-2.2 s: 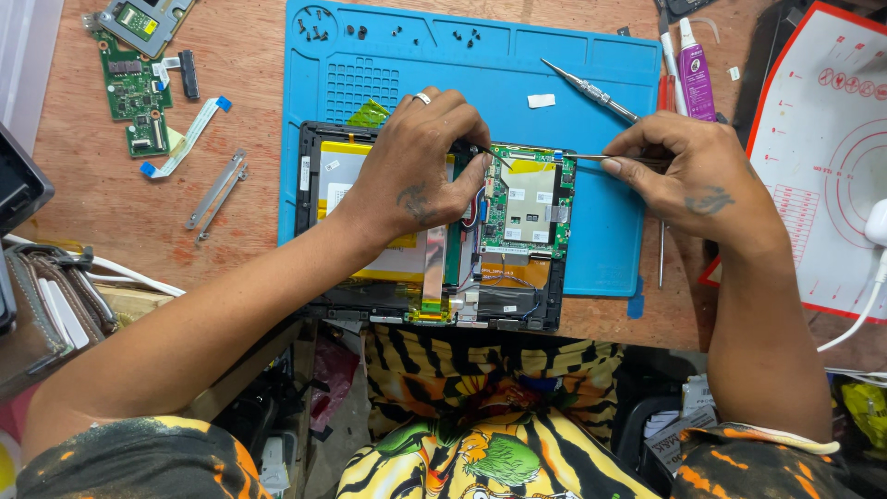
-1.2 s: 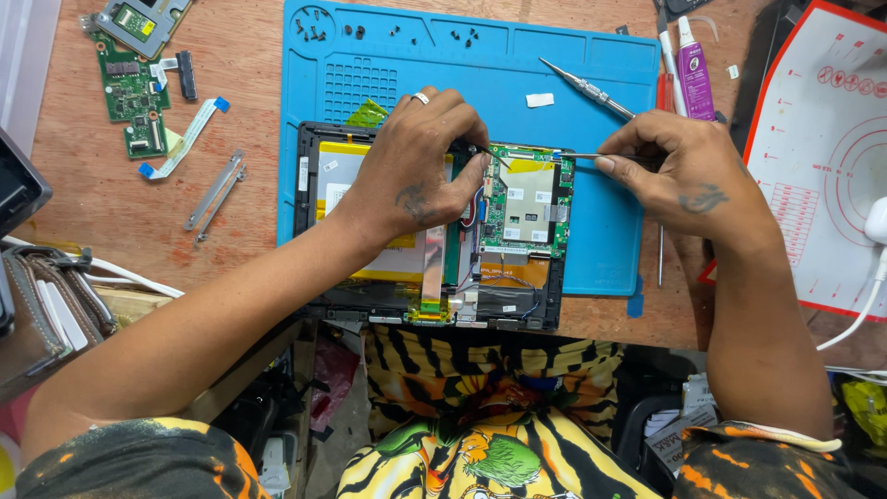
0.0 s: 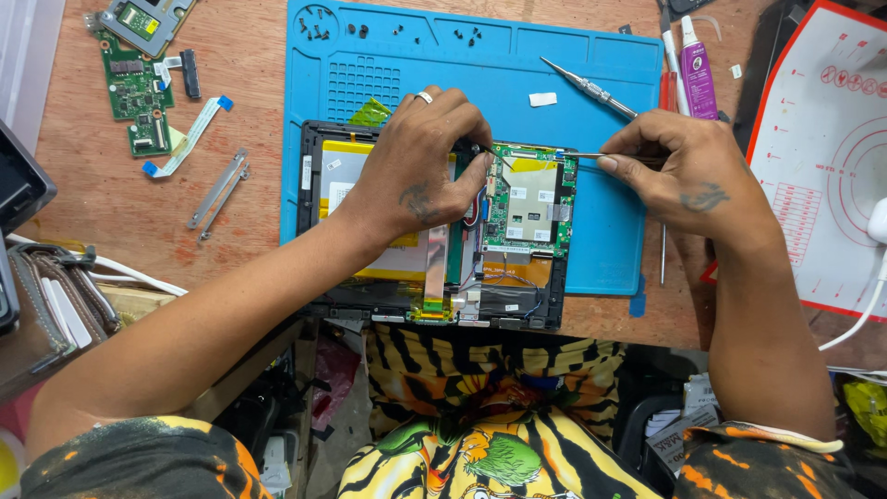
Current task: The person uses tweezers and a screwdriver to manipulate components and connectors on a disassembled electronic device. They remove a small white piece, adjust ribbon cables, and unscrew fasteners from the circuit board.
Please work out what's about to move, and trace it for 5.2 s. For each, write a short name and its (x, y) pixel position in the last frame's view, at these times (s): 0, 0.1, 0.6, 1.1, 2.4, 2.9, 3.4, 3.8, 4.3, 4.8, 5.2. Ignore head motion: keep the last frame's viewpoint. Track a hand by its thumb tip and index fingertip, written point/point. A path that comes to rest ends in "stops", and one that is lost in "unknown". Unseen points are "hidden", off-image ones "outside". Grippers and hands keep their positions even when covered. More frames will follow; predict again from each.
metal tweezers: (599, 155) (601, 155) (585, 150) (577, 155) (577, 151) (577, 148) (578, 150) (577, 147) (578, 139) (583, 137) (590, 140)
right hand: (604, 163)/(607, 150) (609, 163)/(613, 148) (573, 180)/(571, 144) (567, 179)/(564, 150) (563, 173)/(566, 149) (562, 174)/(567, 150) (562, 170)/(565, 152) (563, 161)/(567, 150) (563, 155)/(569, 148) (566, 151)/(576, 143) (565, 152)/(576, 145)

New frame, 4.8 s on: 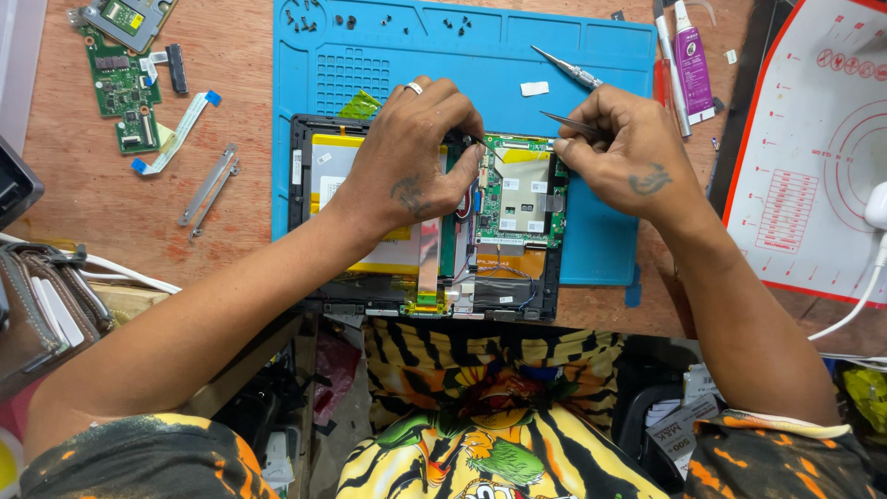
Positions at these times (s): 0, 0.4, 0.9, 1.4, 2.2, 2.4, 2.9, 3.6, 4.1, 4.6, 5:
metal tweezers: (578, 126) (585, 129) (550, 143) (544, 154) (582, 118) (573, 114) (549, 128) (542, 135) stops
black ribbon cable: (492, 150) (500, 137) (496, 145) (494, 140) (506, 135) (507, 129) (507, 135) (507, 137) stops
left hand: (473, 151)/(468, 142) (469, 152)/(474, 136) (474, 151)/(471, 140) (471, 149)/(469, 140) (494, 138)/(470, 141) stops
right hand: (561, 141)/(571, 133) (560, 142)/(571, 135) (535, 156)/(540, 139) (529, 162)/(521, 144) (558, 125)/(563, 115) (547, 126)/(554, 111) (531, 141)/(532, 125) (528, 145)/(531, 132) (535, 146)/(529, 133) (539, 146)/(529, 133) (544, 149)/(530, 134)

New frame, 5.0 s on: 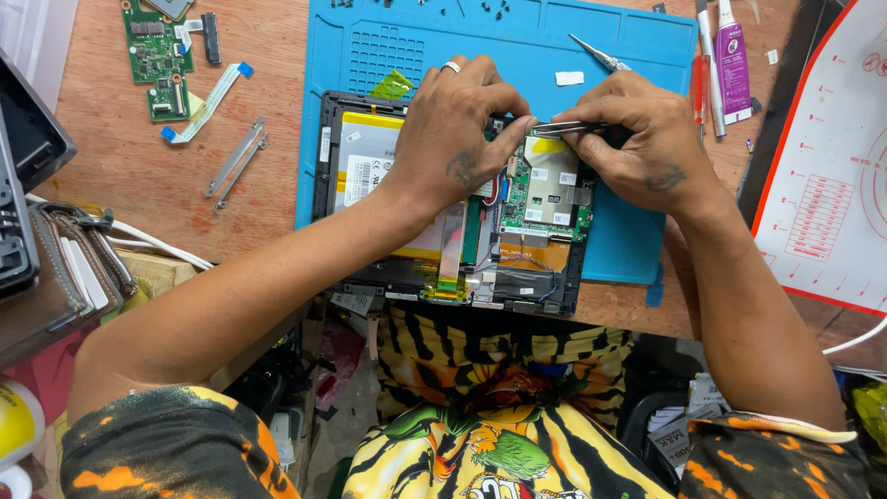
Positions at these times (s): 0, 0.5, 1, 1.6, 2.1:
metal tweezers: (574, 128) (576, 131) (580, 123) (589, 121) (593, 129)
right hand: (577, 136)/(564, 120) (577, 136)/(562, 124) (554, 133)/(561, 119) stops

